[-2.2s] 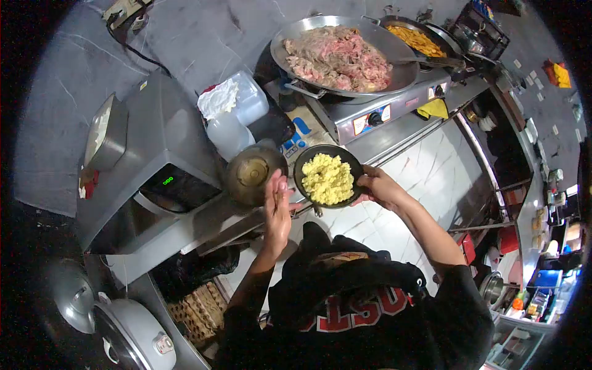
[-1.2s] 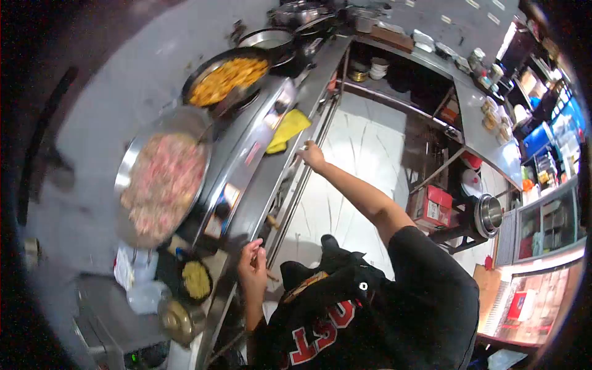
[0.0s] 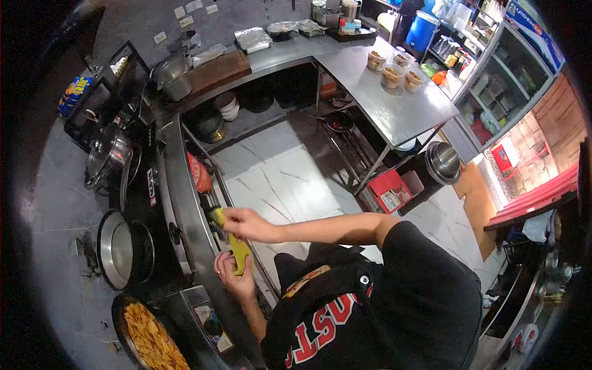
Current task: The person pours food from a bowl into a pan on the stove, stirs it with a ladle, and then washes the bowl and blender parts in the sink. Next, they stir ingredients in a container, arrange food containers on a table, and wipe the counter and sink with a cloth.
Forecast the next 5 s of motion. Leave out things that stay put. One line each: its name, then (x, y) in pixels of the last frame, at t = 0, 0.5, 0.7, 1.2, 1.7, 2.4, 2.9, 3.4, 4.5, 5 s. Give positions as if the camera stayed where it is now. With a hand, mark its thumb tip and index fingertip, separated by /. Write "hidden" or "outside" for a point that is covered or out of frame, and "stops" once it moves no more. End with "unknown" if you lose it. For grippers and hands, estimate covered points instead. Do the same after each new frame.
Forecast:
yellow cloth: (235, 243) (189, 179) (171, 184) (171, 145) (178, 110) hidden hidden hidden hidden (203, 109)
clear plastic tub of food: (401, 62) (401, 62) (401, 62) (401, 62) (401, 62) (401, 62) (401, 62) (401, 59) (390, 50) (390, 50)
clear plastic tub of food: (413, 81) (413, 81) (413, 81) (413, 81) (413, 81) (413, 81) (413, 81) (414, 73) (405, 65) (405, 65)
clear plastic tub of food: (376, 61) (376, 61) (376, 61) (376, 61) (376, 61) (376, 61) (376, 61) (376, 61) (376, 57) (373, 48)
clear plastic tub of food: (391, 79) (391, 79) (391, 79) (391, 79) (391, 79) (391, 79) (391, 79) (391, 79) (390, 62) (386, 61)
left hand: (243, 255)/(232, 254) (202, 213)/(195, 215) (193, 203)/(185, 203) (189, 155)/(176, 150) (188, 129)/(178, 124) (301, 66)/(303, 63) (370, 41)/(370, 41) (398, 52)/(397, 53) (373, 49)/(374, 51) (376, 42)/(378, 40)
right hand: (224, 224)/(225, 224) (204, 164)/(201, 153) (191, 176)/(187, 168) (280, 141)/(279, 139) (331, 161)/(333, 163) (359, 96)/(365, 96) (424, 78)/(427, 86) (422, 73)/(423, 77) (397, 67)/(402, 70) (396, 110)/(403, 113)

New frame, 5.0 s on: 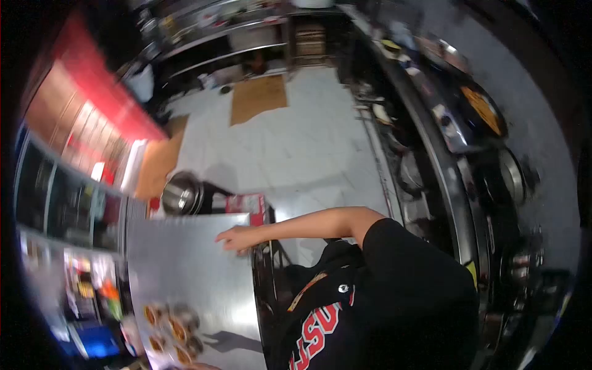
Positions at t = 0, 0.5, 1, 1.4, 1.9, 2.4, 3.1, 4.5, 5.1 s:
red cloth with white edges: hidden (219, 23) (219, 23) (219, 23) (219, 23) (219, 23) (219, 23) (176, 43) (230, 20)
left hand: (178, 356)/(173, 356) (305, 130)/(301, 117) (322, 77)/(322, 70) (280, 46)/(280, 40) (258, 60)/(256, 58) (244, 82)/(244, 84) (227, 59)/(227, 61) (180, 43)/(175, 43) (231, 21)/(231, 19)
right hand: (228, 246)/(219, 240) (389, 163)/(387, 163) (387, 135)/(385, 136) (368, 125)/(369, 126) (314, 57)/(316, 53) (266, 16)/(266, 13) (273, 12)/(274, 9) (252, 15)/(253, 14) (243, 14)/(243, 15)

